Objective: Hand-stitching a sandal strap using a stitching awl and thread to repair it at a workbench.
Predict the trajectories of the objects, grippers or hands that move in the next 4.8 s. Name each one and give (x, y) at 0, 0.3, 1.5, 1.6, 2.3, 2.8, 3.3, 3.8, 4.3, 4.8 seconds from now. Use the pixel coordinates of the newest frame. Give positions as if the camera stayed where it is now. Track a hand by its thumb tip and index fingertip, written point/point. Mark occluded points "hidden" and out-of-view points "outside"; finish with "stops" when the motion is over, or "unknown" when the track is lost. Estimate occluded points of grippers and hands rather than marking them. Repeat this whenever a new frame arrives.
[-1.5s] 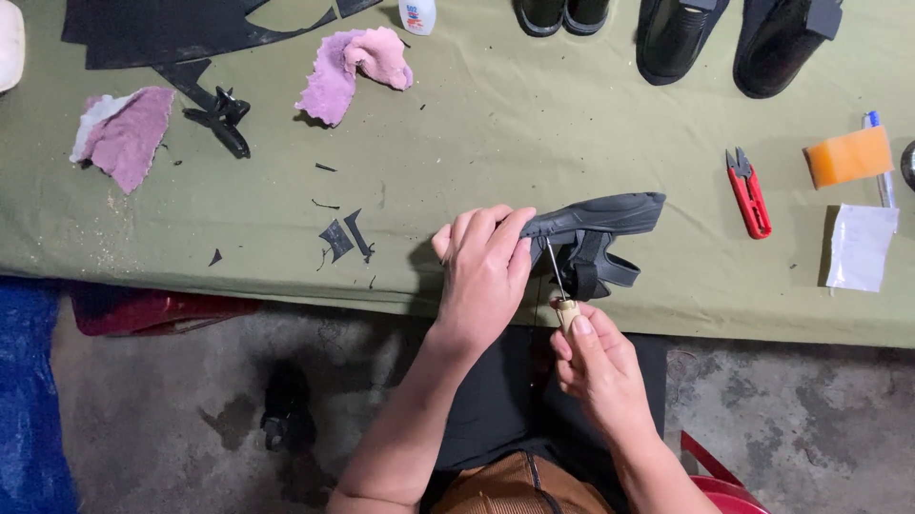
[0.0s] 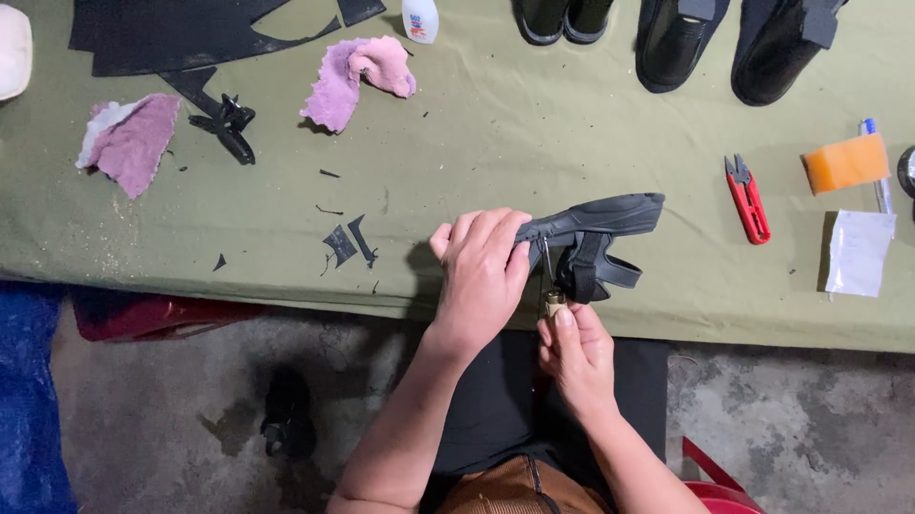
right hand: (564, 311)/(546, 309) (561, 307)/(544, 304) (558, 302)/(551, 287) (558, 301)/(551, 289) (543, 300)/(564, 287) (549, 301)/(550, 281) (556, 301)/(562, 289) (554, 302)/(558, 291) (557, 303)/(564, 292) (557, 302)/(559, 299)

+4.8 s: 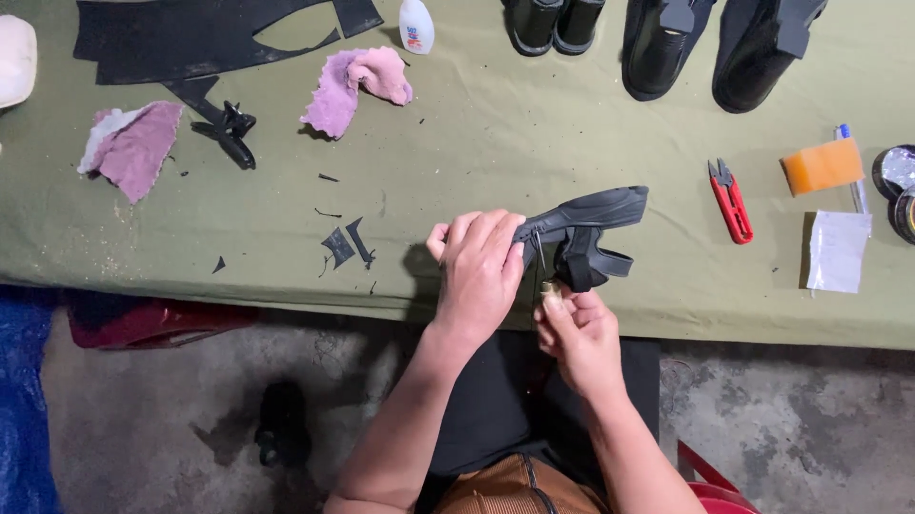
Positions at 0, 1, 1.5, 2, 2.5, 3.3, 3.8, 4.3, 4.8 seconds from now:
wooden-handled stitching awl: (550, 293) (549, 292) (551, 293) (550, 296) (565, 311) (565, 307) (560, 307) (560, 311) (552, 306)
right hand: (550, 299)/(552, 297) (551, 298)/(552, 296) (554, 299)/(552, 298) (551, 302)/(550, 297) (568, 319)/(565, 317) (560, 319)/(572, 310) (559, 319)/(567, 312) (574, 315)/(538, 307) (561, 316)/(550, 311)

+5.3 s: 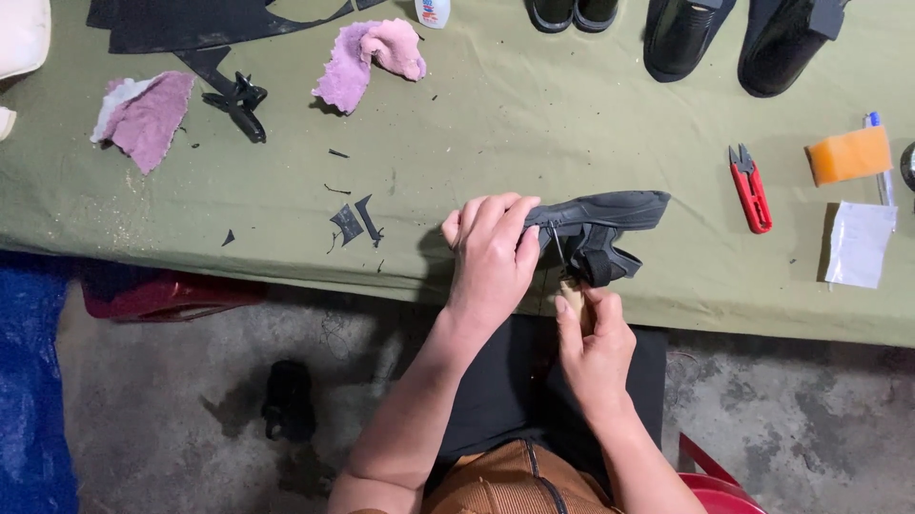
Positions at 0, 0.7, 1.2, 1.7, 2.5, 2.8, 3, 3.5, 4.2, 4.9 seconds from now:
wooden-handled stitching awl: (570, 290) (567, 295) (561, 294) (563, 296) (552, 289) (556, 289) (554, 288) (557, 291) (555, 296) (555, 283)
right hand: (563, 304)/(583, 297) (581, 301)/(547, 295) (569, 304)/(555, 299) (577, 303)/(545, 299) (544, 304)/(555, 293) (548, 301)/(558, 293) (564, 300)/(551, 299) (572, 298)/(559, 296) (566, 305)/(552, 297) (566, 289)/(551, 285)

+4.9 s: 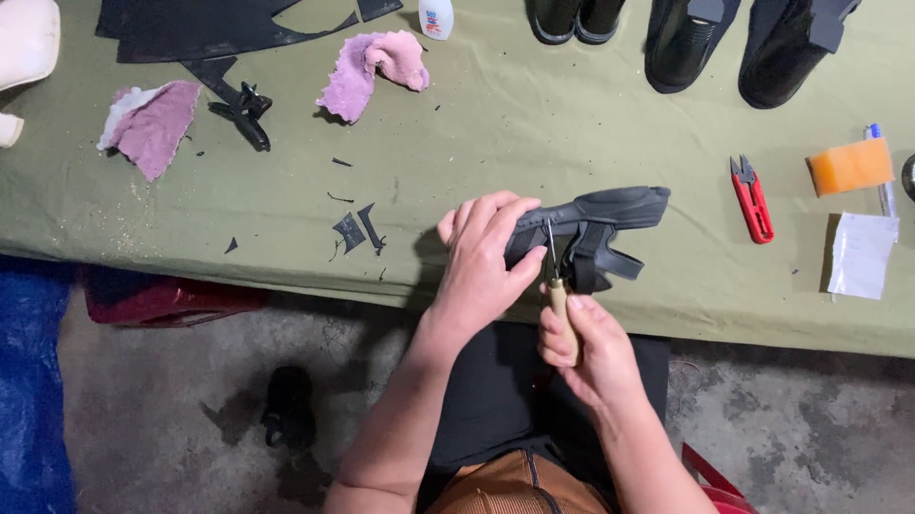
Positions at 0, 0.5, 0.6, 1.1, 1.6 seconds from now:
wooden-handled stitching awl: (558, 293) (566, 296) (568, 298) (570, 295) (577, 294)
left hand: (542, 251)/(536, 204) (545, 264)/(540, 209) (549, 268)/(544, 212) (552, 267)/(552, 213) (563, 278)/(556, 226)
right hand: (569, 299)/(554, 295) (578, 300)/(570, 303) (580, 303)/(575, 308) (583, 298)/(575, 300) (586, 298)/(579, 300)

